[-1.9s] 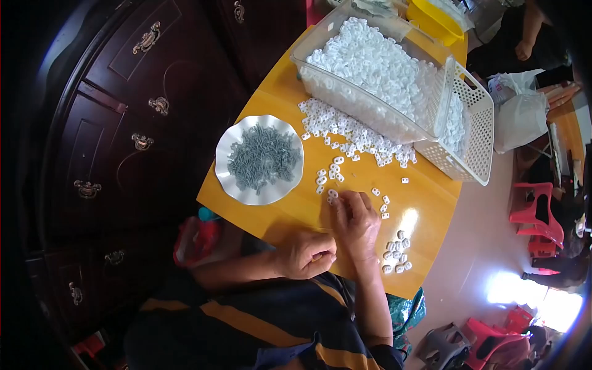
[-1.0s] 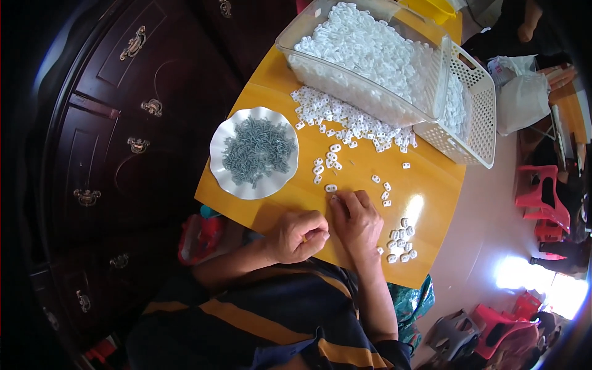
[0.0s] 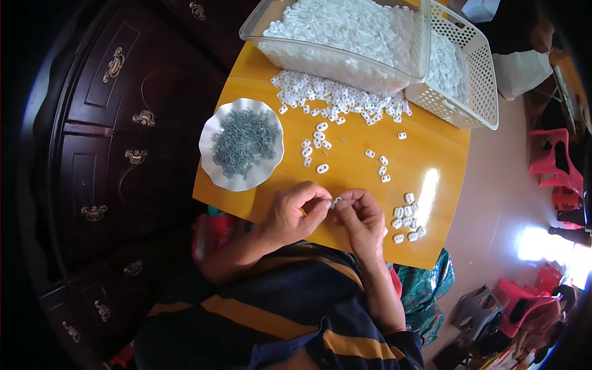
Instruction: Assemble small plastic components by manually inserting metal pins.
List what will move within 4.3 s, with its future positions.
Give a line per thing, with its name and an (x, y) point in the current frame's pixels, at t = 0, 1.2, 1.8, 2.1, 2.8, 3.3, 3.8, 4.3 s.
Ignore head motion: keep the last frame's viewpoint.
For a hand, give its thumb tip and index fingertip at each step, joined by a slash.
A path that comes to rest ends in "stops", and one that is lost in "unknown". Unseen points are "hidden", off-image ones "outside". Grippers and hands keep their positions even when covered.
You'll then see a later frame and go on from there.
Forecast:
white plastic insert: (338, 201) (347, 201) (353, 200) (354, 200) (353, 202) (351, 201) hidden hidden
white plastic two-hole shell: (322, 168) (322, 168) (320, 168) (321, 173) (342, 198) (344, 199) (348, 201) (352, 204)
small metal pin: (331, 201) (342, 201) (348, 200) (349, 200) (348, 201) hidden hidden hidden
left hand: (328, 201)/(325, 201) (321, 180)/(322, 169) (320, 171)/(320, 164) (318, 175)/(322, 167) (337, 203)/(348, 190) (338, 204)/(351, 191) (343, 207)/(356, 195) (350, 215)/(364, 192)
right hand: (341, 203)/(340, 197) (348, 204)/(348, 199) (355, 203)/(355, 198) (357, 203)/(356, 198) (356, 204)/(355, 198) (356, 202)/(354, 199) (354, 204)/(352, 199) (355, 204)/(348, 199)

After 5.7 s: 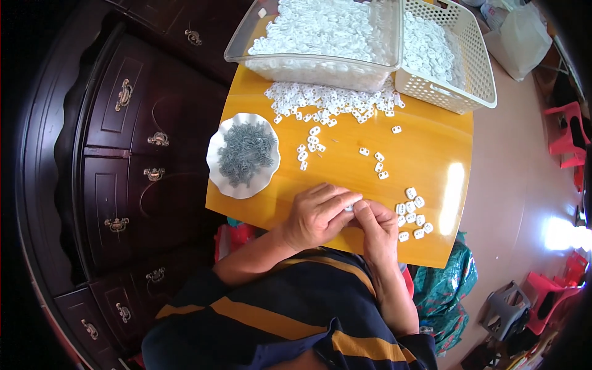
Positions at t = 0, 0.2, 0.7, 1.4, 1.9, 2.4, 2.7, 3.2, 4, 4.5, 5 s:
white plastic two-hole shell: (350, 206) (360, 205) (382, 200) (391, 200) stops
white plastic insert: (321, 148) (321, 148) (321, 148) (321, 148) (329, 181) (337, 214) (344, 211) (344, 215) stops
left hand: (351, 210)/(357, 194) (345, 204)/(351, 184) (318, 164)/(319, 157) (320, 208)/(314, 207) (304, 201)/(301, 198) (318, 201)/(318, 197) (333, 206)/(334, 201) (338, 211)/(340, 207) (337, 212)/(342, 204) (306, 143)/(308, 136) (313, 143)/(311, 139)
right hand: (359, 202)/(345, 209) (367, 202)/(358, 206) (390, 198)/(392, 201) (333, 160)/(335, 153) (326, 153)/(332, 155) (345, 212)/(344, 209) (352, 213)/(348, 210) (350, 214)/(353, 204) (347, 215)/(355, 214) stops

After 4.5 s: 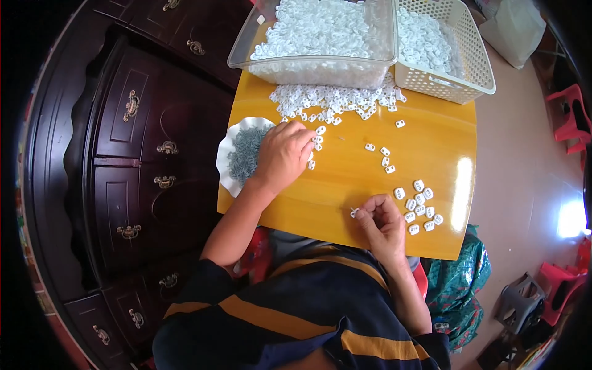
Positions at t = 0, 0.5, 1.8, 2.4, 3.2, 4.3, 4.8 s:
white plastic two-hole shell: (321, 130) (321, 141) (354, 203) (356, 210) (361, 211) (364, 209) (380, 196)
left hand: (312, 143)/(313, 136) (319, 143)/(317, 138) (349, 207)/(356, 198) (356, 214)/(364, 204) (366, 217)/(369, 198) (346, 212)/(346, 185) (318, 185)/(315, 163)
right hand: (359, 211)/(365, 211) (358, 211)/(364, 212) (363, 209)/(367, 208) (362, 209)/(368, 206) (372, 204)/(376, 203) (371, 208)/(374, 205) (389, 195)/(388, 192)

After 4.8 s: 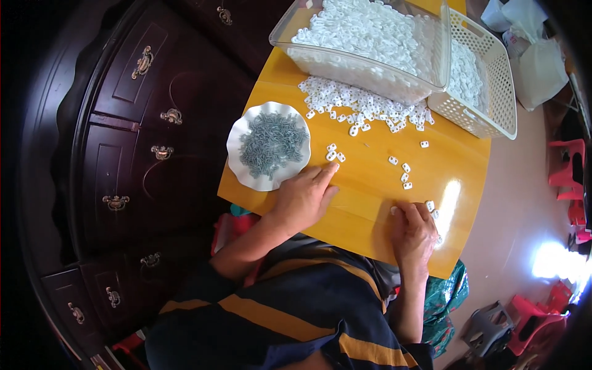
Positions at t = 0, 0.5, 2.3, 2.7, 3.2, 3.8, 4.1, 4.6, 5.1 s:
white plastic insert: (336, 167) hidden (387, 213) (385, 214) (382, 214) (381, 213) (390, 213) stops
white plastic two-hole shell: (354, 130) (354, 130) (354, 130) (354, 130) (354, 130) (354, 130) (354, 130) (353, 127) (363, 156)
left hand: (335, 187)/(337, 164) (344, 180)/(340, 177) (369, 198)/(370, 194) (369, 209)/(376, 202) (371, 212)/(380, 201) (373, 209)/(382, 202) (361, 187)/(370, 173) (352, 133)/(350, 125) (364, 167)/(368, 161)
right hand: (402, 211)/(403, 207) (382, 212)/(382, 206) (386, 214)/(384, 211) (383, 215)/(382, 210) (379, 216)/(380, 212) (377, 215)/(379, 213) (385, 214)/(387, 211) stops

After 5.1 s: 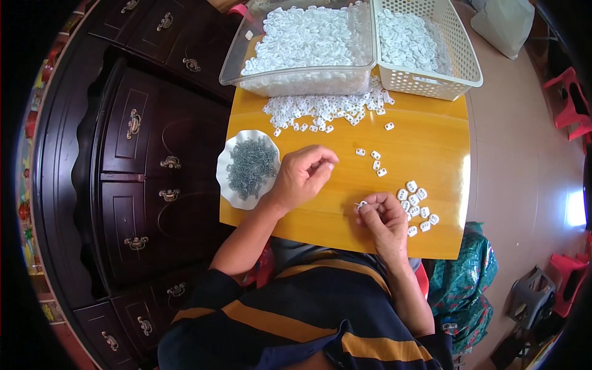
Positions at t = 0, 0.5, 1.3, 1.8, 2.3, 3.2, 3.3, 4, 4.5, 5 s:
white plastic two-hole shell: (328, 156) (343, 187) (350, 200) (349, 201) (349, 203) (350, 201) (350, 200) (351, 198) (342, 196) (339, 188)
left hand: (331, 166)/(333, 160) (342, 188)/(342, 183) (348, 205)/(354, 194) (348, 206)/(354, 195) (348, 207)/(354, 196) (347, 206)/(353, 196) (347, 206)/(353, 194) (345, 200)/(352, 190) (340, 198)/(348, 189) (332, 185)/(340, 180)

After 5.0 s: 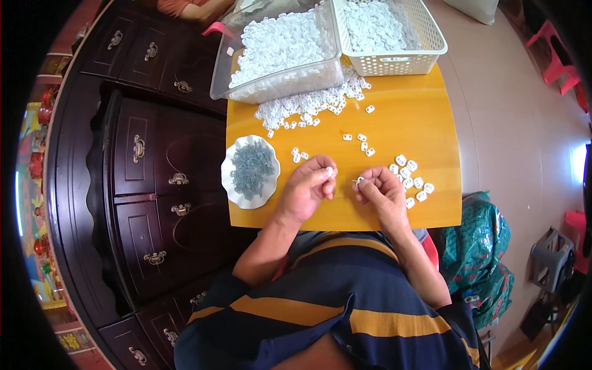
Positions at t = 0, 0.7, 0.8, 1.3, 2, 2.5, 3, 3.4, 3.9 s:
white plastic insert: (361, 180) (361, 183) (361, 182) (373, 166) (353, 156) (349, 170) stops
white plastic two-hole shell: (329, 171) (328, 161) (325, 157) (339, 182) (353, 199) (332, 168) (336, 170) (337, 171) (343, 173)
small metal pin: (354, 180) hidden hidden hidden hidden (343, 172) (345, 173) (346, 174) hidden
left hand: (324, 171)/(332, 165) (324, 162)/(330, 157) (322, 158)/(329, 154) (338, 184)/(343, 177) (352, 204)/(355, 191) (330, 173)/(328, 163) (334, 174)/(333, 163) (335, 175)/(333, 165) (338, 177)/(338, 167)
right hand: (362, 181)/(362, 179) (363, 183)/(363, 181) (363, 182)/(363, 180) (374, 168)/(374, 166) (358, 157)/(356, 154) (353, 172)/(353, 169) (352, 173)/(352, 169) stops

